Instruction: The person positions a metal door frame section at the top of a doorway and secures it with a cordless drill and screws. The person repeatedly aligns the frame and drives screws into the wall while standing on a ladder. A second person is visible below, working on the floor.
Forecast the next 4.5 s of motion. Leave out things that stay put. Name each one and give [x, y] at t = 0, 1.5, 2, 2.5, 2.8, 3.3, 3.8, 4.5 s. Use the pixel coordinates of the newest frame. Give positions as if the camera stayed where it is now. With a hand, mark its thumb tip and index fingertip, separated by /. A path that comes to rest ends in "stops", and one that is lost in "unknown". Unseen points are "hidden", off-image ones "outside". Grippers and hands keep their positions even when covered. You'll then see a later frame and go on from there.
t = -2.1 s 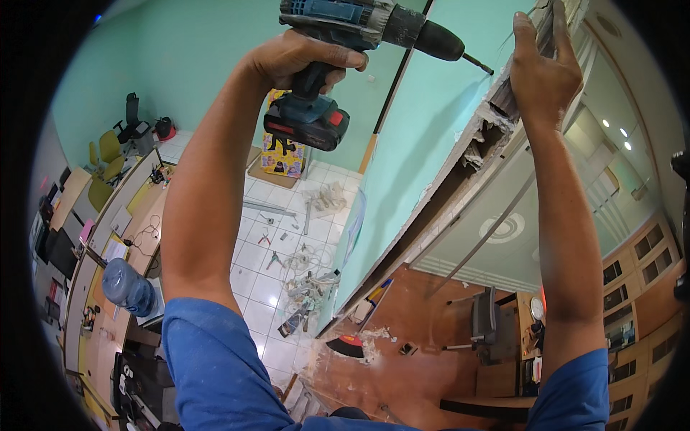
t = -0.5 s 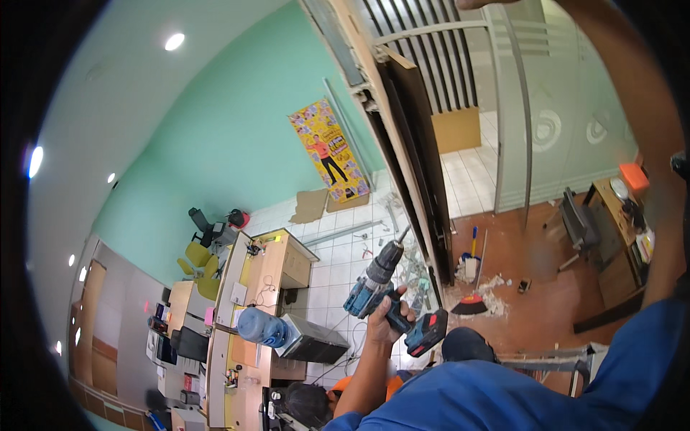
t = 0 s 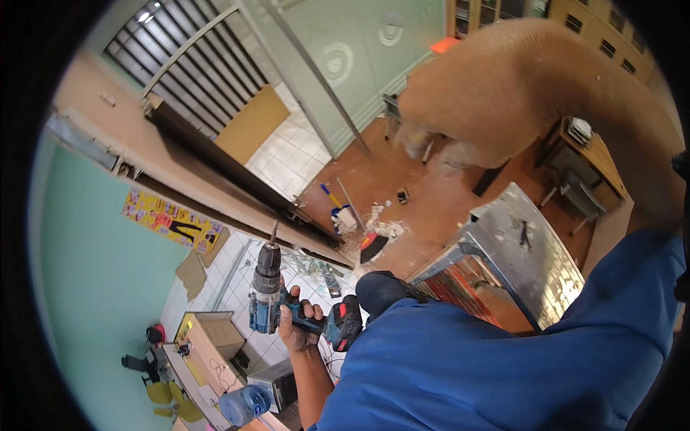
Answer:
blue and black cordless drill: [289, 307] [314, 291] [301, 298] [289, 307] [283, 309] [246, 337] [231, 353] [129, 283]
small black screw: hidden [422, 154] [300, 223] [250, 240] [242, 237] [196, 237] [175, 275] [91, 198]
left hand: [278, 307]/[277, 279] [315, 304]/[330, 278] [307, 308]/[324, 277] [293, 317]/[310, 282] [290, 317]/[305, 281] [252, 346]/[251, 312] [237, 363]/[234, 330] [128, 278]/[125, 270]
right hand: [461, 160]/[449, 145] [425, 174]/[404, 169] [280, 210]/[286, 205] [242, 228]/[255, 225] [239, 234]/[245, 230] [175, 267]/[160, 226] [96, 160]/[103, 102] [94, 148]/[92, 103]

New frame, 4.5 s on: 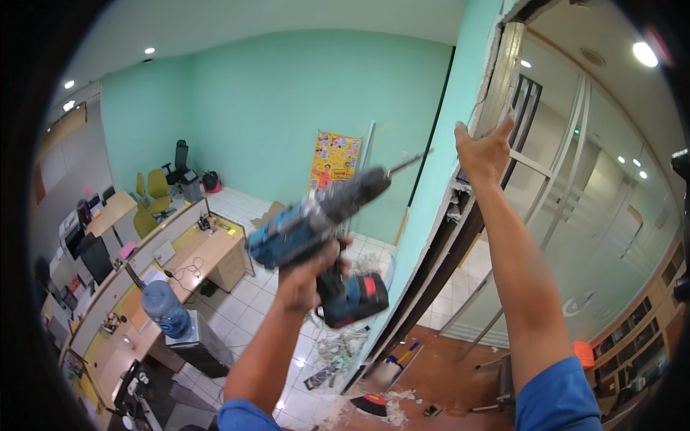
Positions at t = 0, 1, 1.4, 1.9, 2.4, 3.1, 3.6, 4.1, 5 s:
blue and black cordless drill: [318, 242] [363, 83] [369, 80] [368, 80] [370, 77] [376, 75] stops
small black screw: [427, 153] [474, 56] [480, 63] [480, 69] [483, 68] stops
left hand: [331, 246]/[331, 228] [389, 76]/[388, 73] [392, 75]/[392, 70] [393, 76]/[393, 73] [391, 74]/[394, 68] [398, 75]/[399, 67] stops

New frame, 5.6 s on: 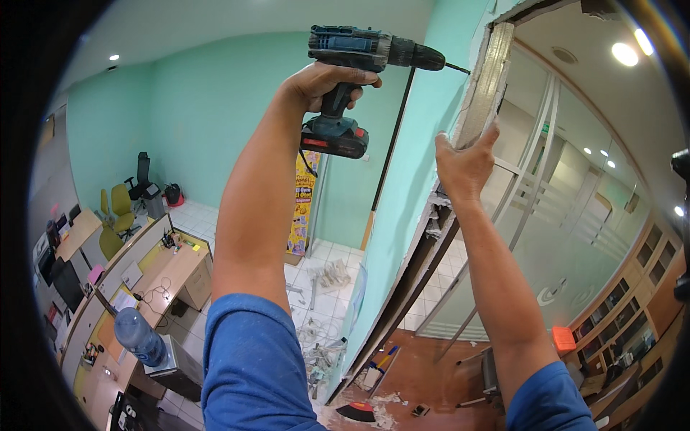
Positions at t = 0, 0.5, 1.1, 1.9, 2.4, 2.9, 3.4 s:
blue and black cordless drill: [344, 75] [345, 81] [346, 105] outside outside outside outside
left hand: [375, 81]/[375, 74] [377, 80]/[378, 79] [374, 100]/[378, 90] outside outside outside outside
right hand: [447, 138]/[497, 115] [446, 137]/[498, 118] [447, 136]/[497, 116] [435, 127]/[488, 111] [518, 167]/[525, 138] [644, 311]/[643, 230] unknown

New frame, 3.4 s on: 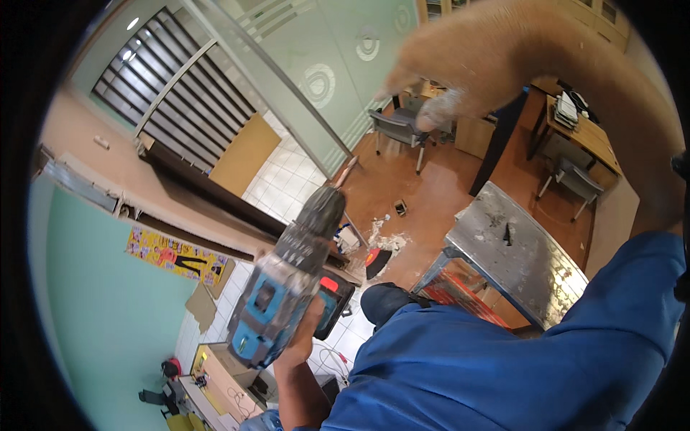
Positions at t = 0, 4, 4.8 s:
blue and black cordless drill: [291, 286] [448, 211] [448, 211]
left hand: [321, 296]/[275, 257] [430, 263]/[398, 207] [437, 267]/[421, 226]
right hand: [428, 123]/[392, 88] [538, 178]/[531, 181] [541, 182]/[533, 202]

